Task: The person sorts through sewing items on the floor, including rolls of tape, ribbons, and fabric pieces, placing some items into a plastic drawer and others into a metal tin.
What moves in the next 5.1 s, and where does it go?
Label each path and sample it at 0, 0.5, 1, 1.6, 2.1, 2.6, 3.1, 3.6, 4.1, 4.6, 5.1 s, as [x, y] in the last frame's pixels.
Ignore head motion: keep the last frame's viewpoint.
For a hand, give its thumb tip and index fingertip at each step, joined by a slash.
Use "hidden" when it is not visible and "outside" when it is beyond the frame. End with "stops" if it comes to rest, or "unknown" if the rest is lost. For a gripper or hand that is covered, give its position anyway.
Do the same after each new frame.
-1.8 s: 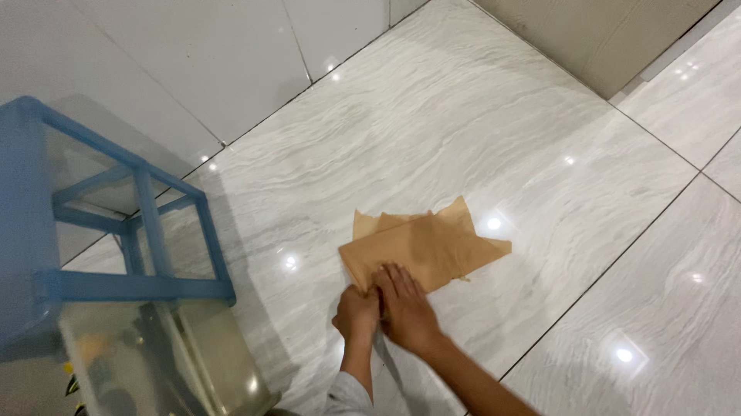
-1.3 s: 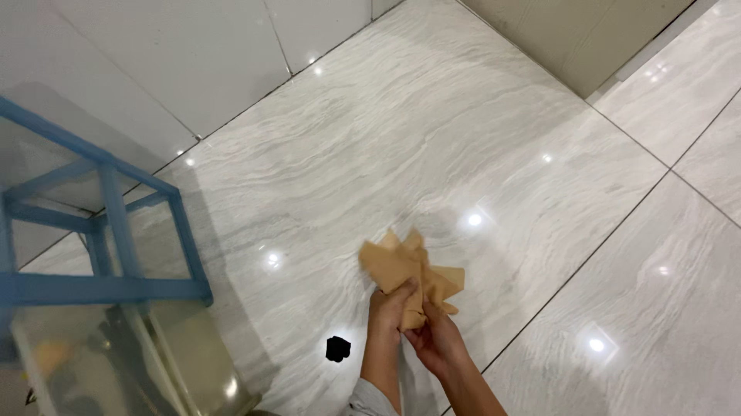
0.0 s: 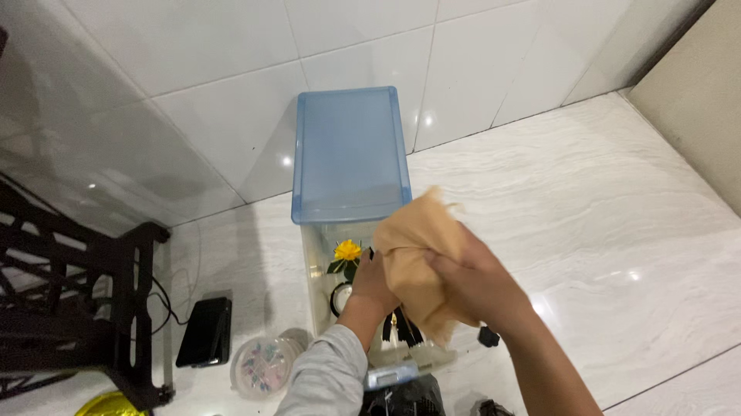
tan fabric piece: [419, 260] [364, 262] [375, 250] [377, 256] [377, 256] [377, 256] [377, 256] [377, 256] [377, 256] hidden hidden
translucent plastic drawer with blue handle: [373, 306] [373, 306] [373, 306] [373, 306] [373, 306] [373, 306] [373, 306] [366, 270] [362, 225] [365, 218] [363, 224]
larger black plastic bag: [402, 399] [402, 399] [402, 399] [402, 399] [399, 401] [396, 405] [383, 411] [383, 411] [383, 411] [383, 411] outside
left hand: [403, 281]/[399, 261] [382, 317]/[386, 296] [383, 316]/[388, 285] [307, 398]/[297, 374] outside/[346, 396] outside [343, 414]/[305, 401] [329, 330]/[315, 312] [326, 250]/[311, 242] [333, 227]/[314, 210] outside/[327, 364]
right hand: [428, 251]/[423, 227] [367, 259]/[379, 249] [368, 275]/[378, 257] [429, 361]/[421, 341] outside/[427, 372] outside/[433, 411] [436, 396]/[455, 370] [421, 314]/[426, 295] [404, 249]/[423, 236] [403, 328]/[417, 303] outside/[396, 413]

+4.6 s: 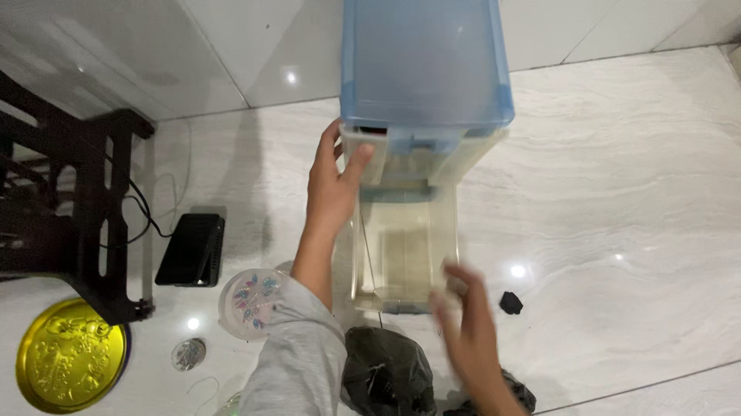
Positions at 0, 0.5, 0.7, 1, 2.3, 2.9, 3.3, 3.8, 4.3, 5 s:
larger black plastic bag: [387, 372] [373, 382] [404, 394] [428, 319] [392, 205] [399, 213] [398, 216] [412, 218] stops
small crumpled black plastic bag: [509, 396] [509, 396] [509, 396] [509, 396] [509, 396] [509, 396] [509, 396] outside [465, 388] [443, 329]
left hand: [373, 148]/[344, 122] [351, 404]/[332, 315] outside/[371, 352] [386, 290]/[388, 311] [401, 261]/[379, 227] [401, 254]/[384, 219] [396, 253]/[368, 215] outside/[439, 392] [426, 356]/[441, 355] [409, 298]/[395, 294]
right hand: [437, 292]/[453, 264] [398, 390]/[400, 376] [416, 372]/[410, 361] [486, 372]/[505, 286] [385, 225]/[417, 190] [367, 230]/[387, 200] [405, 211]/[415, 204] outside/[485, 387] outside/[465, 374] [408, 281]/[408, 281]

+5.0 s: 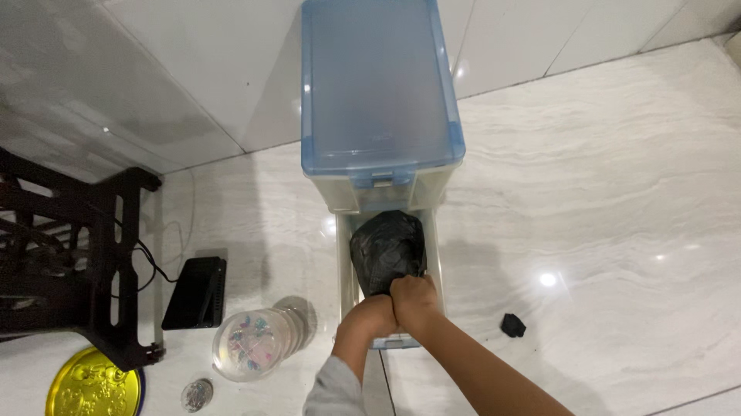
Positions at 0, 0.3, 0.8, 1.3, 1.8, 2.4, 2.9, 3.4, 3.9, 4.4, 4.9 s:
translucent plastic drawer with blue handle: [388, 281] [388, 281] [388, 281] [397, 284] [403, 236] [409, 212] [400, 203] stops
small crumpled black plastic bag: [430, 357] [424, 336] [413, 305] [401, 303] [401, 303] hidden hidden hidden hidden hidden hidden
short clear container with green item: outside outside outside hidden hidden hidden hidden outside [330, 359] [347, 355] [347, 355]
left hand: [405, 325]/[393, 320] [408, 317]/[404, 314] [388, 303]/[388, 293] [362, 190]/[355, 145] [353, 190]/[366, 139] [354, 195]/[359, 138] outside outside outside/[295, 411] outside outside
right hand: [405, 306]/[406, 306] [405, 302]/[406, 302] [428, 302]/[424, 291] [411, 325]/[401, 354] [395, 258]/[382, 267] [392, 231]/[378, 225] [276, 393]/[289, 364] outside [320, 398]/[327, 336] outside/[280, 404] outside/[207, 411]

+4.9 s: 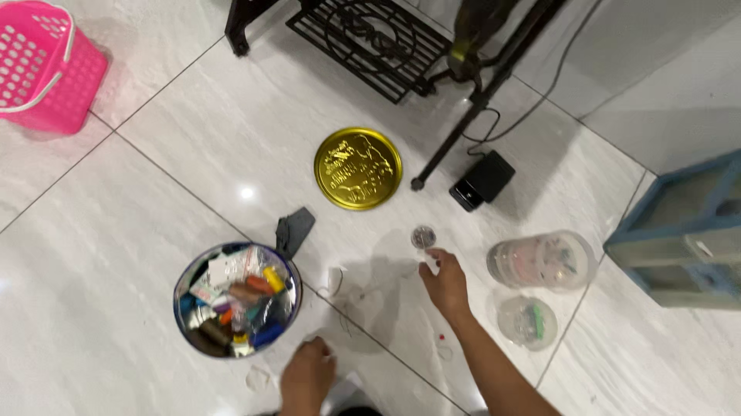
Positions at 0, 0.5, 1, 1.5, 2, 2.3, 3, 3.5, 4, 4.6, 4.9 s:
translucent plastic drawer with blue handle: [709, 272] [709, 272] [709, 272] outside outside [701, 323] [653, 326] outside outside hidden hidden
small round case of pins: [423, 237] [427, 244] [543, 316] outside outside [734, 347] [663, 341] hidden hidden hidden hidden
gray fabric scrap: [294, 231] [294, 231] [294, 231] [294, 231] [294, 231] [294, 231] [294, 231] [294, 231] [294, 231] [294, 231] [321, 227]
left hand: [332, 357]/[324, 350] [392, 290]/[391, 287] [555, 321]/[543, 311] outside outside outside outside outside outside [284, 339]/[276, 328] [258, 345]/[230, 339]
right hand: [419, 266]/[426, 251] [417, 254]/[431, 222] [595, 330]/[605, 299] outside outside [679, 369]/[673, 356] [634, 365]/[627, 352] outside outside [368, 299]/[365, 297] [328, 249]/[320, 229]

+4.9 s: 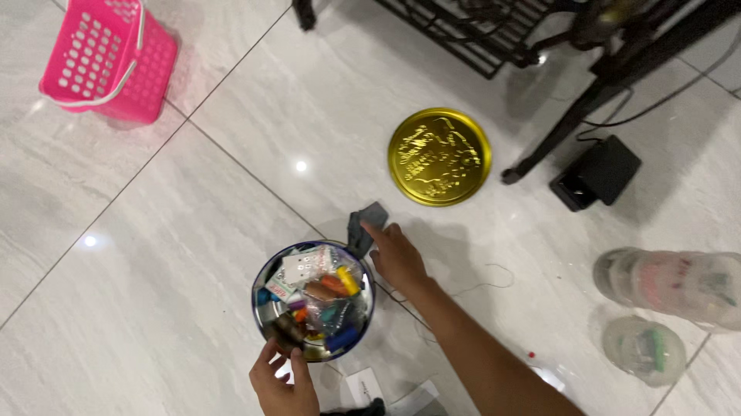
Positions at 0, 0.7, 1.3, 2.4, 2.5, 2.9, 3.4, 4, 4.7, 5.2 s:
gray fabric scrap: [366, 228] [442, 309] [384, 354] [294, 235] [298, 234] [282, 250] [282, 250] hidden hidden hidden
round blue cookie tin: [313, 300] [313, 300] [313, 300] [313, 300] [313, 300] [313, 300] [335, 283] [344, 283] [350, 283] [345, 274]
cookie tin lid, red top and gold underside: [439, 157] [439, 157] [439, 157] [439, 157] [439, 157] [441, 154] [440, 149] [348, 278] [353, 279] [349, 272]
left hand: [299, 350]/[271, 341] [325, 340]/[301, 330] [395, 354]/[391, 345] [316, 255]/[319, 238] [316, 252]/[315, 238] [263, 289]/[242, 278] [281, 287]/[278, 278] [277, 287]/[293, 282] [299, 294]/[291, 288] [290, 255]/[291, 254]
right hand: [373, 252]/[365, 229] [463, 310]/[451, 301] [404, 353]/[411, 340] [331, 244]/[332, 231] [351, 237]/[347, 226] [425, 207]/[428, 192] [448, 200]/[456, 196] [408, 253]/[406, 247] [405, 258]/[411, 249] [394, 232]/[395, 230]

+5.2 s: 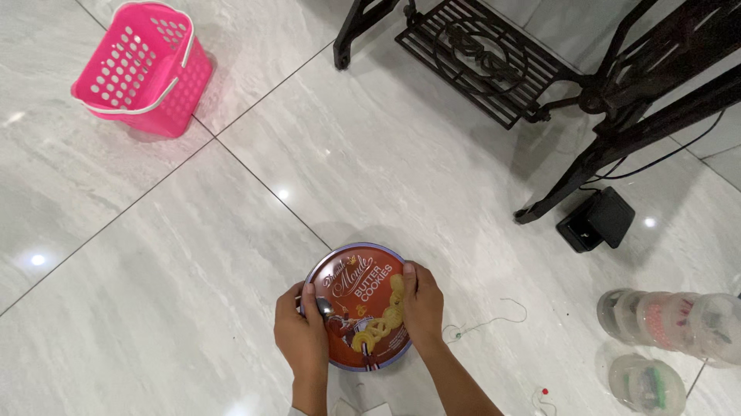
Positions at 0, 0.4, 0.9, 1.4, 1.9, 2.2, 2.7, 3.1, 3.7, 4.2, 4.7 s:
short clear container with green item: [647, 385] [647, 385] [647, 385] [647, 385] [647, 385] [647, 385] [647, 385] [647, 385] [647, 385] [647, 385] [611, 397]
round blue cookie tin: [361, 307] [358, 308] [358, 310] [396, 353] outside outside outside outside outside outside outside
cookie tin lid, red top and gold underside: [361, 305] [359, 306] [358, 308] [396, 360] outside outside outside outside outside outside outside
left hand: [307, 286]/[305, 285] [302, 281]/[301, 277] [303, 279]/[306, 280] [336, 361]/[336, 320] outside/[619, 406] outside outside outside outside outside [615, 328]/[562, 311]
right hand: [408, 266]/[407, 264] [401, 258]/[399, 258] [394, 259]/[394, 260] [462, 350]/[458, 308] outside outside outside outside outside outside outside/[626, 373]

